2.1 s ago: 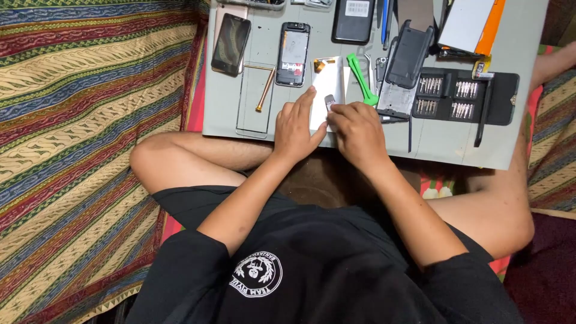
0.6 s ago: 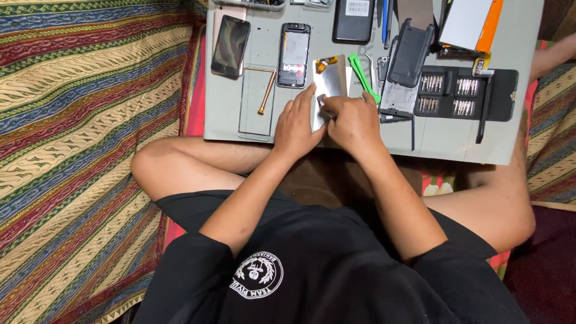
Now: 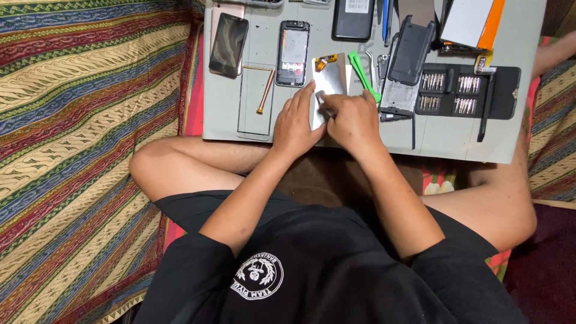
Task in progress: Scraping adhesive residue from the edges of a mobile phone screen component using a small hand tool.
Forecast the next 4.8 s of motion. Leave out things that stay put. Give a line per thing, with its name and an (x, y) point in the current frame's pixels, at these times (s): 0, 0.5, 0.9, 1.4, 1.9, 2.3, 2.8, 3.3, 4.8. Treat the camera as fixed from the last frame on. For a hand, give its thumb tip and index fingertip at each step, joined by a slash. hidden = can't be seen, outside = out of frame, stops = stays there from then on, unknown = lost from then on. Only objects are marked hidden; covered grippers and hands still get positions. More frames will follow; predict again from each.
small metal scraper blade tool: (322, 101) (323, 100) (354, 109) (349, 122) (338, 98) (333, 94) (334, 92) (332, 94) (328, 106)
right hand: (336, 121)/(323, 104) (334, 122)/(322, 105) (354, 112)/(341, 103) (356, 134)/(354, 129) (342, 96)/(350, 94) (335, 95)/(349, 85) (338, 90)/(352, 80) (339, 93)/(347, 84) (333, 110)/(334, 112)

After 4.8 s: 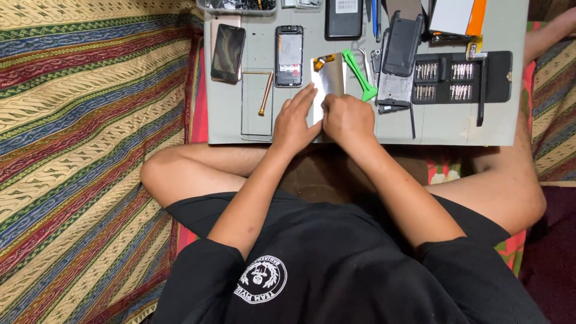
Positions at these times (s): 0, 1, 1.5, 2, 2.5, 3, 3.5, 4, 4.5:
small metal scraper blade tool: (324, 105) (330, 83) (325, 82) (322, 82) (321, 82) (322, 87) stops
left hand: (320, 122)/(315, 90) (322, 122)/(310, 83) (320, 122)/(307, 81) (320, 122)/(307, 82) (320, 122)/(307, 81) (322, 121)/(309, 82) (320, 120)/(307, 80) (320, 121)/(309, 81) (320, 121)/(313, 82)
right hand: (329, 108)/(331, 110) (335, 91)/(332, 82) (332, 82)/(332, 79) (329, 82)/(331, 80) (328, 83)/(330, 80) (327, 88)/(330, 91) (324, 91)/(327, 87) stops

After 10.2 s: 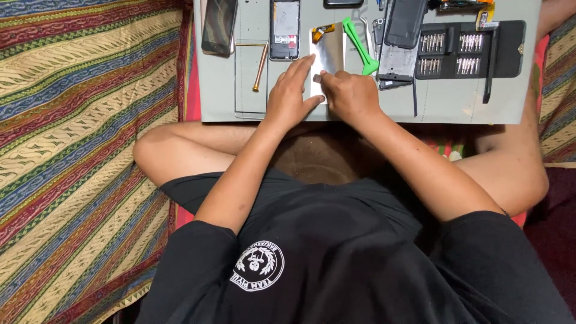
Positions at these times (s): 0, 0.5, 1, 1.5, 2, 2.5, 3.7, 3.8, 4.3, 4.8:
small metal scraper blade tool: (318, 78) (319, 76) (319, 76) (317, 80) (318, 82) (318, 84) (320, 84) (319, 87) (323, 88) (325, 90)
right hand: (328, 85)/(326, 78) (328, 81)/(327, 76) (328, 84)/(327, 76) (327, 85)/(327, 78) (328, 86)/(327, 80) (329, 92)/(327, 80) (330, 90)/(328, 79) (330, 93)/(328, 82) (334, 94)/(331, 84) (333, 95)/(333, 87)

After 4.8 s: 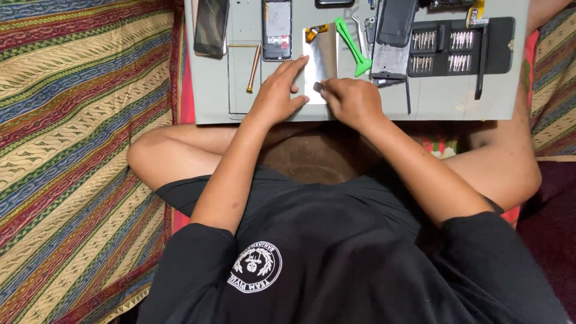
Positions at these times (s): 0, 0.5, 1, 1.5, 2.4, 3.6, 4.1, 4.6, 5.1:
silver phone screen panel with orange flex cable: (320, 62) (317, 61) (326, 47) (318, 52) (318, 66) (326, 68) stops
small metal scraper blade tool: (320, 88) (333, 81) (359, 55) (355, 71) (353, 78) (318, 85) (320, 86) (341, 69) (326, 98)
left hand: (303, 102)/(306, 57) (311, 92)/(294, 59) (310, 78)/(309, 77) (320, 69)/(317, 72) (310, 77)/(312, 79) (306, 79)/(309, 58) (307, 80)/(309, 59) (311, 80)/(313, 63) (309, 82)/(311, 58)
right hand: (328, 93)/(327, 85) (324, 87)/(340, 73) (355, 58)/(344, 65) (330, 82)/(343, 67) (334, 88)/(342, 78) (323, 91)/(325, 90) (325, 89)/(329, 89) (343, 79)/(341, 68) (329, 106)/(326, 96)

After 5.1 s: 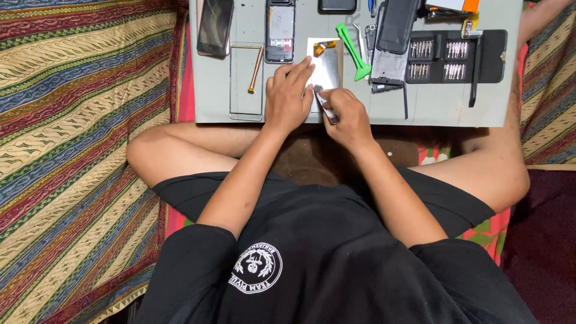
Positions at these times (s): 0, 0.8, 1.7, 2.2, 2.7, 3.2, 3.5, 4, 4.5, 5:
small metal scraper blade tool: (326, 104) (340, 94) (334, 98) (324, 90) (322, 91) (320, 93) (322, 90) (330, 83) (331, 82) (339, 75)
right hand: (328, 111)/(326, 102) (333, 92)/(327, 82) (332, 102)/(333, 97) (326, 94)/(327, 94) (327, 94)/(327, 94) (325, 95)/(326, 94) (327, 91)/(326, 92) (329, 93)/(328, 75) (330, 89)/(327, 74) (342, 78)/(334, 73)

